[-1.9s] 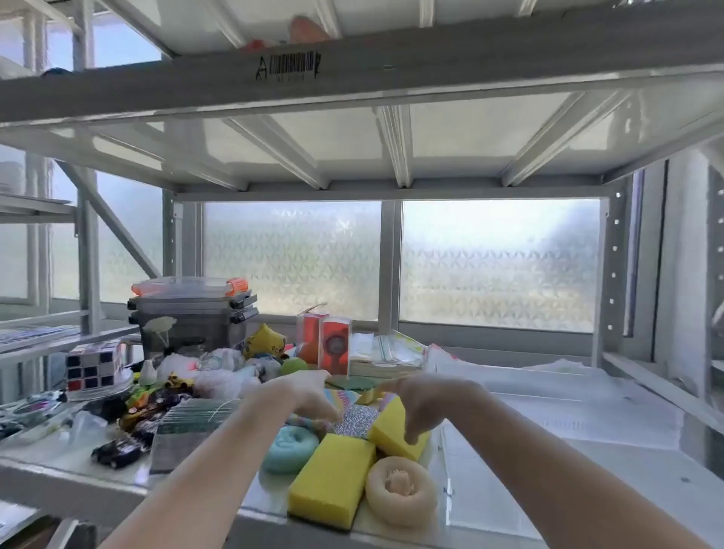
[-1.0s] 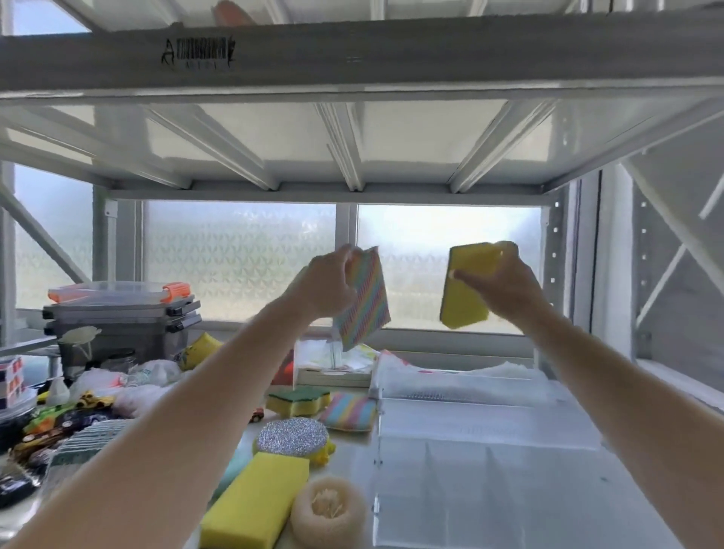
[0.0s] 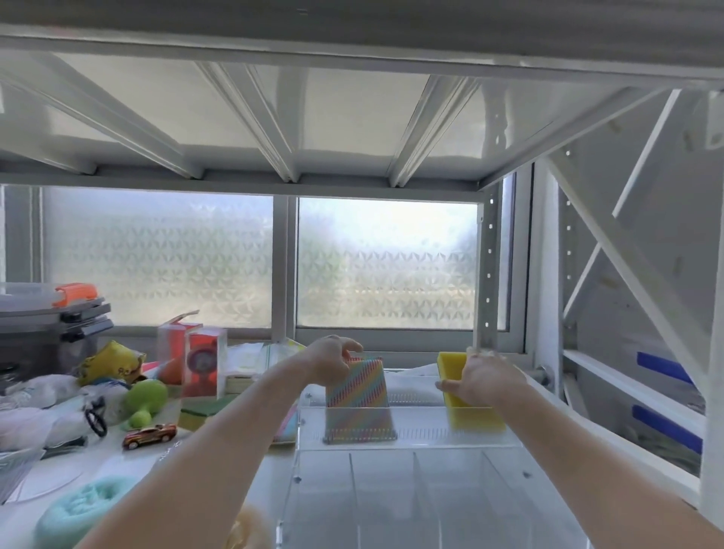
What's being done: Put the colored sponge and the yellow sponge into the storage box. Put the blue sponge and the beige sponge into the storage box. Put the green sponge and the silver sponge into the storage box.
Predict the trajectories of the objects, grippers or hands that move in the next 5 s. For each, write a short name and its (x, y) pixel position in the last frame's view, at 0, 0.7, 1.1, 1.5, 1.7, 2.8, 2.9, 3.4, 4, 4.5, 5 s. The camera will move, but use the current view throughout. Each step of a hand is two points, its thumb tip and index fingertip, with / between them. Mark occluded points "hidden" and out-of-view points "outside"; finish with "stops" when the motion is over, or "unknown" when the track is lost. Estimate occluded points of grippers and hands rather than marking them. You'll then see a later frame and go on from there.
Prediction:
blue round sponge: (81, 512) (81, 512) (81, 512) (98, 507) (117, 427) (467, 515) stops
beige round sponge: (249, 530) (249, 530) (249, 530) (229, 545) (238, 464) (519, 463) (524, 471) (535, 475) stops
green and yellow scouring sponge: (204, 412) (204, 412) (204, 412) (204, 412) (204, 412) (204, 412) (204, 412) (204, 412) (204, 412) (228, 407) (217, 309)
silver and yellow round sponge: (206, 459) (206, 459) (206, 459) (206, 459) (206, 459) (206, 459) (206, 459) (206, 459) (206, 459) (193, 456) (270, 362)
left hand: (349, 367)/(361, 349) (239, 351)/(237, 303) (95, 513)/(135, 430) (98, 541)/(132, 464) (136, 459)/(134, 394) (494, 505)/(462, 447) (492, 504)/(462, 455) (458, 474)/(448, 457) (175, 411)/(181, 364) (224, 417)/(209, 387) (221, 321)/(207, 294)
right hand: (435, 378)/(474, 343) (339, 326)/(370, 278) outside/(206, 437) outside/(223, 520) (206, 520)/(222, 435) (537, 512)/(509, 440) (529, 510)/(502, 430) (507, 469)/(494, 416) (200, 422)/(210, 381) (180, 463)/(232, 458) (269, 348)/(287, 334)

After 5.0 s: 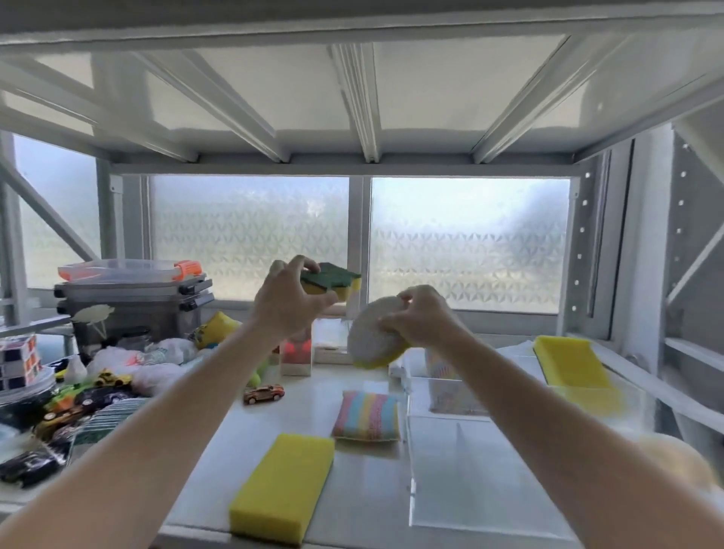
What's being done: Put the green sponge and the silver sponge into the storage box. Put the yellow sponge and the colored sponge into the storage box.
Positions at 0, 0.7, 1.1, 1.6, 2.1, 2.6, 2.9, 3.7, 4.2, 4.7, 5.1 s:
green and yellow scouring sponge: (330, 282) (435, 435) (439, 452) (426, 427) stops
silver and yellow round sponge: (377, 333) (514, 437) (502, 458) (518, 450) stops
yellow rectangular sponge: (284, 486) (284, 486) (284, 486) (284, 486) (284, 486) (240, 478) (233, 429) (424, 273) (496, 285) (529, 303) (579, 337)
rainbow striped sponge: (368, 415) (368, 415) (368, 415) (368, 415) (368, 415) (367, 403) (333, 393) (469, 315) (492, 358) (512, 362) (512, 362)
left hand: (333, 294)/(317, 269) (424, 436)/(427, 401) (425, 451)/(432, 419) (401, 375)/(380, 337) (335, 469)/(284, 407) (278, 477)/(244, 413) (274, 423)/(228, 364) (454, 268)/(370, 222) (522, 277)/(437, 240) (556, 300)/(477, 265) (606, 337)/(519, 305)
right hand: (378, 319)/(390, 307) (518, 411)/(525, 392) (505, 429)/(513, 421) (487, 399)/(512, 408) (299, 370)/(309, 358) (345, 429)/(370, 397) (302, 405)/(346, 386) (456, 304)/(491, 274) (484, 351)/(479, 348) (600, 362)/(616, 354) (654, 393)/(667, 371)

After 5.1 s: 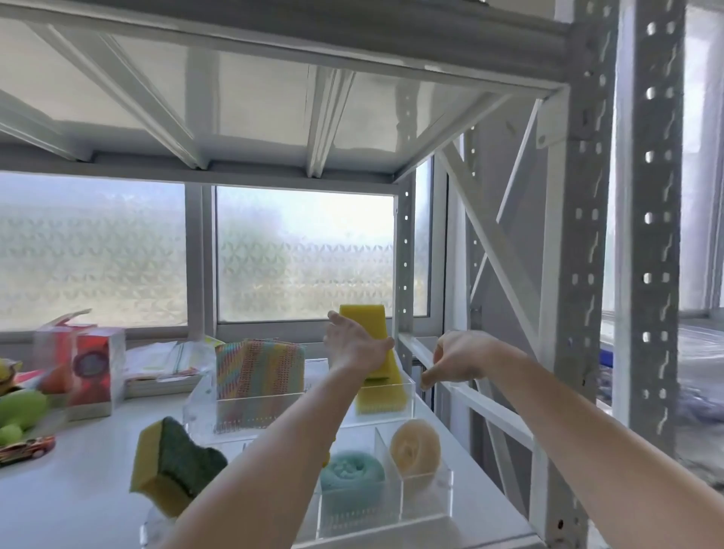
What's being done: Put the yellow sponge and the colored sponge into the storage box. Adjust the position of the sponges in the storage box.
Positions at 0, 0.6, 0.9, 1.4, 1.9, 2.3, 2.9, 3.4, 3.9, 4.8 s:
yellow rectangular sponge: (382, 394) (382, 394) (379, 399) (361, 375) (360, 328) (359, 328) (344, 351) stops
yellow rectangular sponge: (365, 341) (370, 344) (369, 345) (367, 337) (367, 362) stops
rainbow striped sponge: (260, 381) (260, 381) (260, 381) (260, 381) (260, 381) (260, 381) (260, 381) (236, 385) (239, 372) (234, 384)
left hand: (394, 338)/(330, 314) (399, 346)/(343, 336) (392, 347)/(338, 339) (373, 358)/(343, 338) (362, 354)/(353, 347) (359, 357)/(358, 360) (297, 326)/(281, 317) (239, 357)/(229, 370) (243, 356)/(229, 321) (223, 369)/(222, 330)
right hand: (418, 384)/(437, 363) (400, 400)/(416, 369) (390, 387)/(393, 364) (359, 357)/(372, 358) (382, 357)/(380, 360) (381, 356)/(379, 364) (361, 302)/(374, 283) (280, 370)/(284, 368) (262, 365)/(279, 344) (246, 381)/(252, 386)

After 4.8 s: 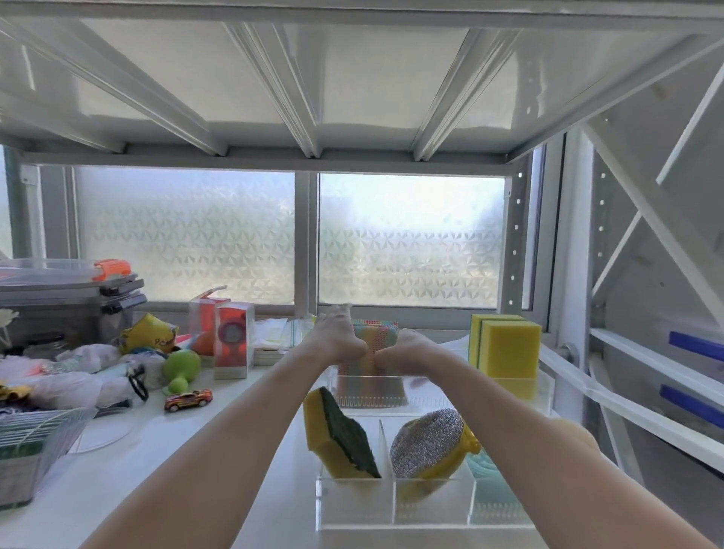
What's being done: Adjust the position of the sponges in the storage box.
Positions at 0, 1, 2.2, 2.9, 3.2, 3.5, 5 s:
blue round sponge: (489, 478) (489, 478) (489, 478) (491, 481) (492, 476) (503, 469) (517, 478)
beige round sponge: (575, 435) (575, 435) (575, 435) (562, 459) (564, 462) (563, 451) hidden
green and yellow scouring sponge: (340, 436) (340, 436) (340, 436) (340, 436) (340, 436) (340, 436) (340, 451)
left hand: (355, 347)/(347, 310) (495, 366)/(471, 343) (525, 390)/(501, 348) (511, 474)/(484, 440) (521, 469)/(486, 436) (517, 466)/(495, 424) (371, 433)/(334, 378)
right hand: (377, 360)/(379, 366) (531, 360)/(521, 318) (547, 376)/(561, 358) (556, 425)/(548, 417) (548, 431)/(543, 417) (552, 423)/(547, 408) (421, 415)/(452, 425)

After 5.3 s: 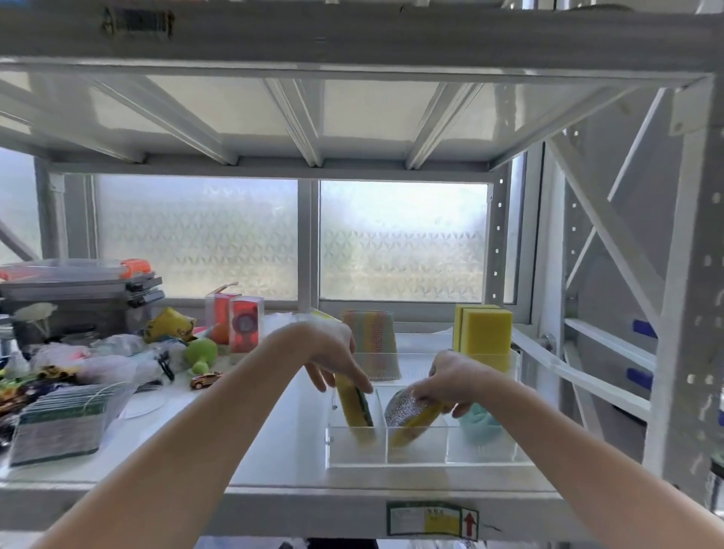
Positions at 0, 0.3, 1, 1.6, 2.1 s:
green and yellow scouring sponge: (355, 405) (373, 398) (362, 416) stops
left hand: (371, 390)/(351, 361) (402, 387)/(383, 353) (404, 405)/(400, 369) (397, 410)/(398, 375) (400, 407)/(400, 353)
right hand: (412, 390)/(429, 396) (418, 387)/(428, 392) (426, 371)/(429, 372) (427, 385)/(429, 387) (427, 377)/(427, 381)

